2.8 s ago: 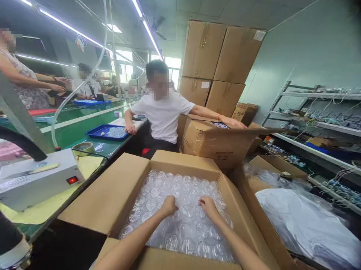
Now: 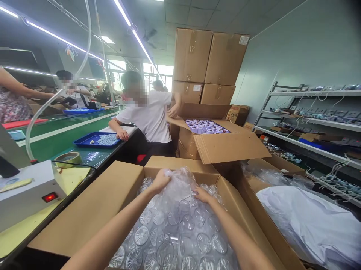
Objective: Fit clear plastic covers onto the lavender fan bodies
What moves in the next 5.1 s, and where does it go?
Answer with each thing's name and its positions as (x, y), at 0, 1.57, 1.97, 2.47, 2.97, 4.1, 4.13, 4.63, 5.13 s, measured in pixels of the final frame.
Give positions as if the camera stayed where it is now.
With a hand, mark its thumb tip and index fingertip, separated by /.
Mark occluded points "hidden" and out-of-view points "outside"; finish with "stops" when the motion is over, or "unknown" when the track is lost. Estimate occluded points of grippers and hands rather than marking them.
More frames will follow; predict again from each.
thin translucent plastic sheet: (178, 206) (172, 219) (179, 225) (184, 227) (182, 227) (178, 226) (179, 226) (188, 224) (189, 220)
left hand: (175, 178)/(173, 175) (161, 188)/(160, 185) (155, 238)/(160, 221) (160, 231)/(156, 229) (155, 213)/(161, 211) (158, 198)/(157, 194) (156, 197)/(155, 194) (167, 189)/(167, 183) (171, 189)/(171, 185)
right hand: (190, 190)/(190, 186) (200, 187)/(201, 186) (199, 176)/(200, 174) (208, 202)/(206, 196) (203, 212)/(203, 211) (210, 201)/(212, 202) (210, 200)/(212, 201) (212, 203)/(216, 209) (226, 193)/(227, 197)

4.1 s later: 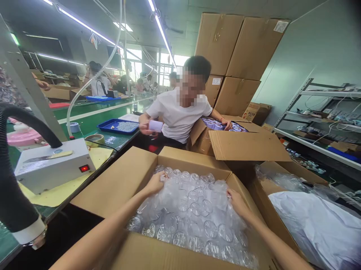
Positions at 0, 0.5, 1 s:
thin translucent plastic sheet: (189, 210) (198, 210) (199, 207)
left hand: (171, 182)/(169, 179) (180, 177)/(179, 172) (183, 177)/(183, 174)
right hand: (221, 193)/(222, 194) (224, 195)/(227, 201) (238, 188)/(239, 192)

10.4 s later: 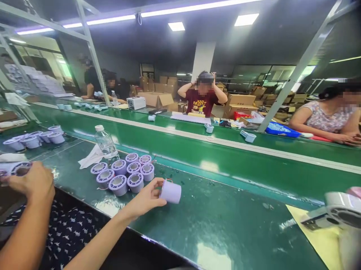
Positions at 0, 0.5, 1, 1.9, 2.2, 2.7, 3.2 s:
lavender fan body: (170, 192) (160, 217) (153, 205) (160, 202) stops
lavender fan body: hidden (206, 248) (180, 205) (186, 200) (175, 226) (183, 260) outside
lavender fan body: hidden (210, 218) (188, 187) (196, 193) (199, 196) stops
left hand: (167, 203)/(168, 185) (157, 236)/(157, 204) (157, 212)/(156, 193) (181, 211)/(182, 195) (172, 220)/(182, 206) (181, 228)/(188, 226) (175, 222)/(174, 216)

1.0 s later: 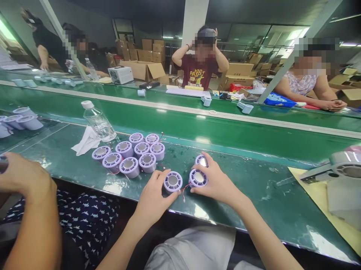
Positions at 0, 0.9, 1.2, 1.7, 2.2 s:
lavender fan body: (173, 182) (181, 179) (183, 177) stops
lavender fan body: (198, 178) (210, 173) (212, 201) (224, 228) (241, 262)
lavender fan body: (202, 161) (212, 166) (216, 168) stops
left hand: (177, 188)/(172, 171) (207, 185)/(205, 169) (209, 196)/(216, 181) (216, 201)/(222, 198) (210, 196)/(206, 191)
right hand: (193, 189)/(192, 171) (213, 166)/(207, 172) (219, 186)/(206, 176) (214, 231)/(222, 209) (265, 253)/(233, 237)

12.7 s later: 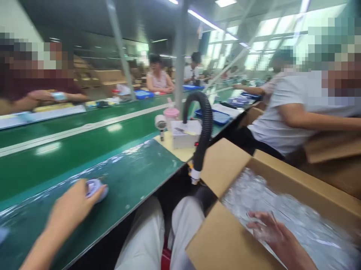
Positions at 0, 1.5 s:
clear plastic cover: (265, 227) (177, 247)
right hand: (272, 214)/(254, 217) (176, 237)/(189, 250)

